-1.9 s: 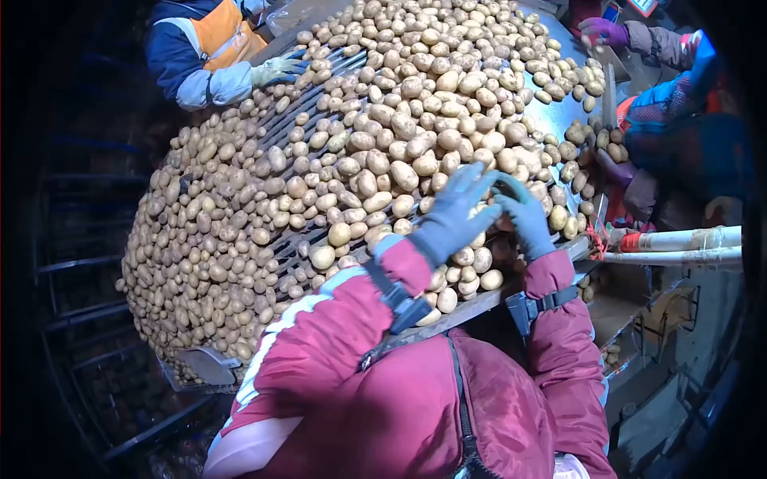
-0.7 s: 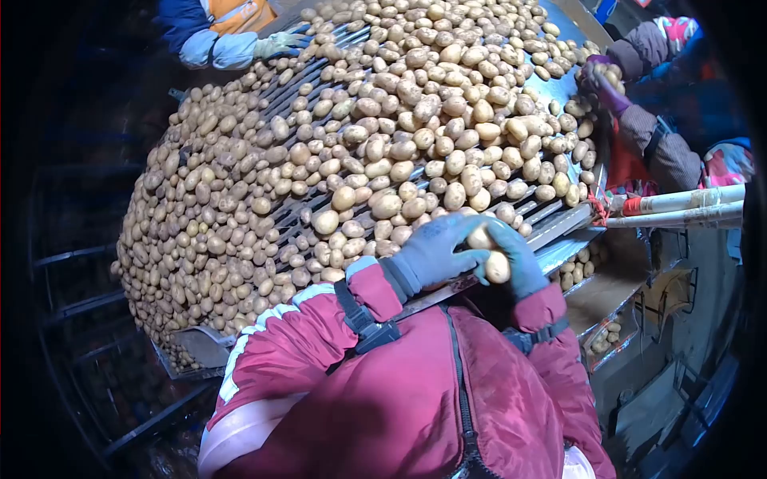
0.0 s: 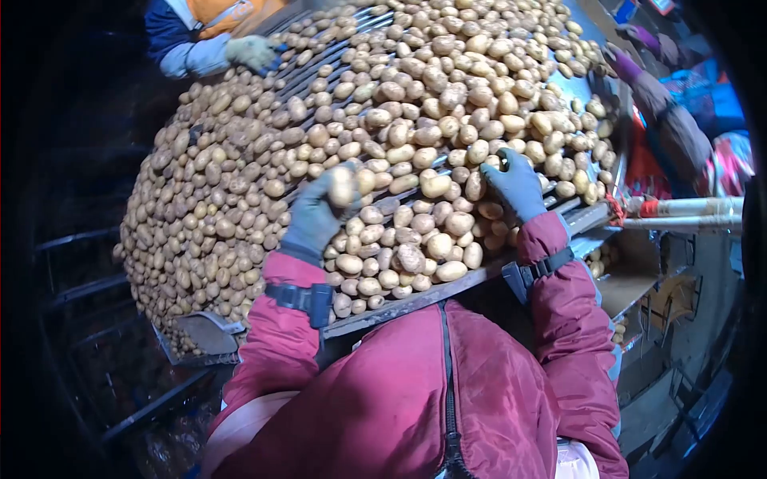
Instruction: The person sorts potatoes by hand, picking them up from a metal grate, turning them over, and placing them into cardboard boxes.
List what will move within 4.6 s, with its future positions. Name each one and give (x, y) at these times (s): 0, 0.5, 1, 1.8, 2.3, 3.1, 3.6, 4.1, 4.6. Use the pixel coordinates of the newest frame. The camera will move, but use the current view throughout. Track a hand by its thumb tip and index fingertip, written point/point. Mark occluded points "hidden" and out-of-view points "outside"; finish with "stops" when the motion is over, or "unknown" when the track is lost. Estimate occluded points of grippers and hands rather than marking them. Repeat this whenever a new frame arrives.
oval yellow potato: (343, 187) (372, 176) hidden hidden hidden hidden hidden hidden hidden
oval tan potato: hidden (518, 215) (459, 274) (558, 313) hidden hidden hidden hidden hidden
pale yellow potato: hidden hidden hidden hidden hidden (320, 280) (426, 270) hidden hidden
round tan potato: hidden hidden hidden hidden hidden (440, 227) (428, 304) hidden hidden
left hand: (353, 191)/(354, 173) (370, 189)/(365, 167) (317, 195)/(312, 179) (515, 233)/(516, 228) (361, 189)/(346, 160) (323, 266)/(335, 258) (423, 282)/(431, 257) (364, 288)/(347, 252) (436, 199)/(417, 168)
right hand: (489, 167)/(506, 149) (516, 182)/(504, 185) (440, 256)/(432, 243) (570, 281)/(554, 271) (517, 262)/(518, 243) (429, 241)/(431, 223) (414, 286)/(411, 266) (512, 297)/(511, 283) (433, 221)/(427, 199)

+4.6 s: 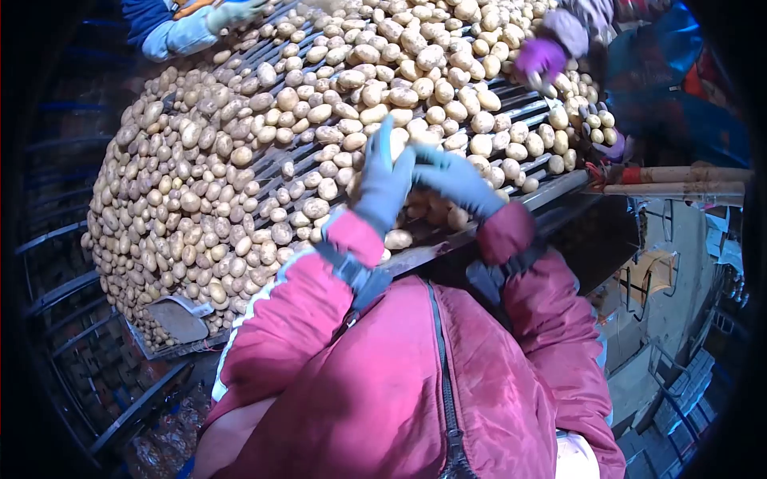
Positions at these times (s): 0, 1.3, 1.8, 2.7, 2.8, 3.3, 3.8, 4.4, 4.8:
pinkish oval potato: hidden (504, 174) (502, 213) hidden hidden hidden hidden hidden hidden
left hand: (412, 157)/(391, 127) (477, 178)/(493, 162) (486, 192)/(476, 173) (283, 255)/(269, 233) (256, 271)/(235, 252) (316, 238)/(299, 211) (250, 282)/(221, 287) (326, 197)/(302, 172) (213, 272)/(200, 282)
right hand: (409, 181)/(402, 159) (505, 167)/(498, 162) (501, 177)/(488, 172) (322, 302)/(310, 279) (322, 300)/(307, 278) (361, 199)/(356, 182) (312, 314)/(299, 307) (348, 209)/(331, 191) (362, 151)/(356, 134)

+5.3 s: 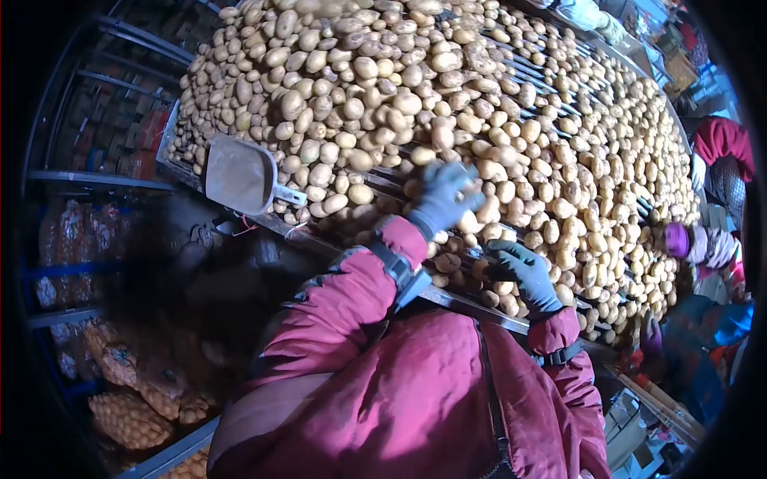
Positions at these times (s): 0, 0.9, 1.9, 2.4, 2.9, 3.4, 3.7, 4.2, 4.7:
round tan potato: hidden hidden (540, 255) (556, 274) (547, 271) (571, 335) hidden hidden hidden
oval tan potato: hidden hidden (539, 123) (552, 146) (565, 172) (583, 318) hidden hidden hidden
left hand: (480, 205)/(473, 179) (432, 174)/(426, 146) (516, 141)/(510, 127) (543, 144)/(544, 125) (567, 189)/(567, 165) (535, 272)/(544, 252) (463, 183)/(464, 162) (498, 219)/(503, 190) (608, 226)/(611, 195)
right hand: (501, 255)/(492, 250) (481, 249)/(475, 242) (552, 239)/(532, 238) (567, 252)/(555, 248) (564, 262)/(545, 247) (595, 311)/(583, 310) (605, 389)/(611, 385) (461, 281)/(462, 248) (567, 258)/(559, 245)

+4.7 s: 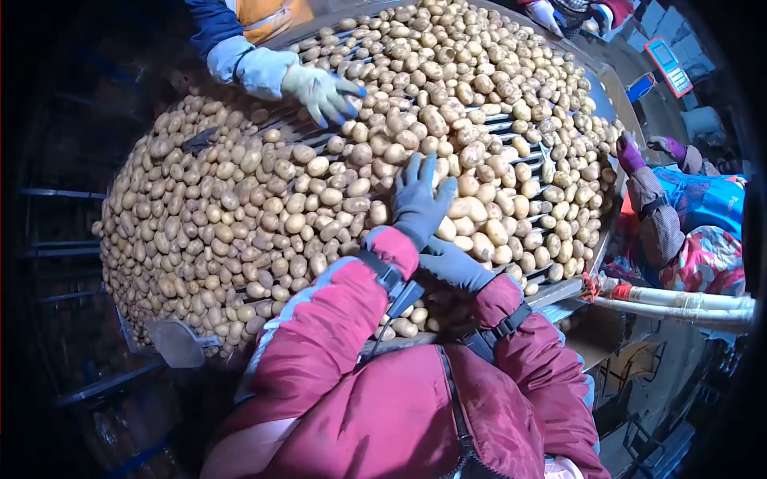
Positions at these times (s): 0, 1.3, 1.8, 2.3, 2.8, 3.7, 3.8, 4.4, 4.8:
pair of blemished potatoes: hidden hidden hidden (455, 196) (487, 273) hidden hidden hidden hidden
left hand: (453, 187)/(434, 155) (327, 256)/(317, 240) (328, 253)/(317, 237) (329, 255)/(318, 238) (330, 253)/(318, 235) (331, 252)/(321, 233) (332, 253)/(322, 233) (306, 250)/(293, 229) (224, 197)/(206, 193)
right hand: (413, 262)/(407, 249) (467, 182)/(483, 175) (409, 135)/(419, 136) (469, 186)/(449, 182) (511, 269)/(487, 262) (576, 417)/(571, 413) (556, 409)/(551, 406) (423, 306)/(416, 297) (432, 272)/(422, 266)

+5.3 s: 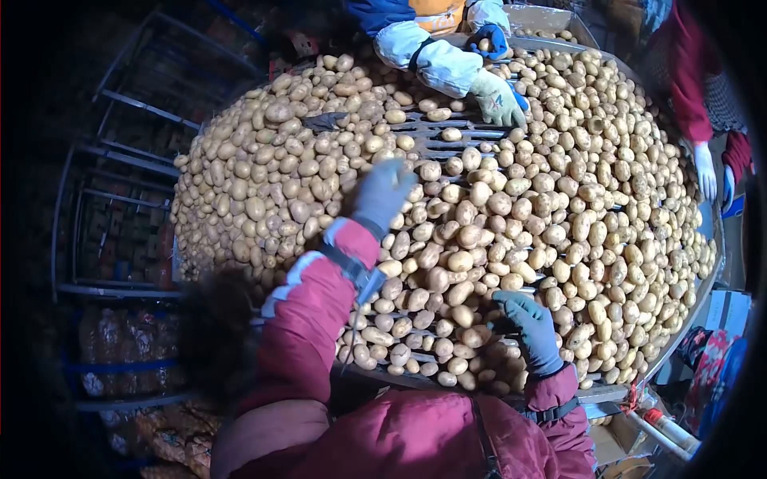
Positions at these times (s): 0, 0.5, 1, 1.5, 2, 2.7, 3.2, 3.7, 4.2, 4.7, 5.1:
smooth oval potato: hidden hidden (485, 313) (462, 339) (408, 346) (395, 330) (367, 333) (394, 344) (488, 420) (554, 461) (556, 475)
pale oval potato: hidden hidden hidden hidden hidden hidden (270, 278) (365, 335) (491, 394) (571, 464) outside
left hand: (414, 179)/(401, 164) (430, 169)/(419, 154) (415, 235)/(407, 213) (328, 224)/(317, 206) (307, 249)/(289, 221) (308, 265)/(304, 251) (265, 276)/(267, 263) (361, 348)/(373, 320) (466, 421)/(491, 384) (493, 400)/(509, 380) (470, 361)/(492, 343)
right hand: (510, 306)/(499, 297) (498, 297)/(489, 290) (487, 294)/(470, 300) (474, 307)/(446, 320) (415, 309)/(394, 311) (401, 309)/(384, 309) (367, 320)/(358, 322) (391, 343)/(393, 322) (497, 387)/(490, 369) (587, 468)/(573, 445) outside/(574, 465)

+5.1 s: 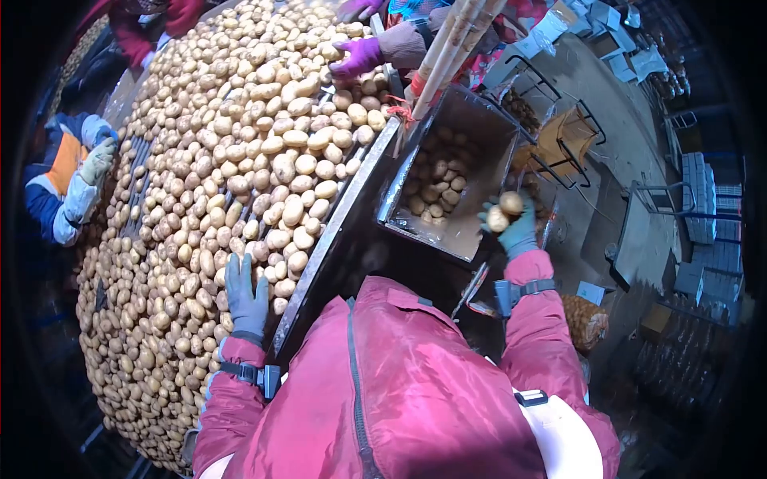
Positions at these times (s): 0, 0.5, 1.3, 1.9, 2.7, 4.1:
brown speckled potato: hidden hidden hidden (215, 286) (281, 294) hidden
large blemished potato: hidden hidden (163, 314) (162, 312) (249, 290) hidden
left hand: (262, 280)/(247, 255) (271, 277)/(254, 254) (157, 338)/(148, 331) (164, 316)/(156, 307) (220, 299)/(221, 285) (297, 278)/(293, 263)
right hand: (526, 194)/(493, 195) (474, 162)/(456, 168) (195, 307)/(178, 297) (204, 274)/(207, 277) (249, 272)/(257, 290) (504, 152)/(495, 153)

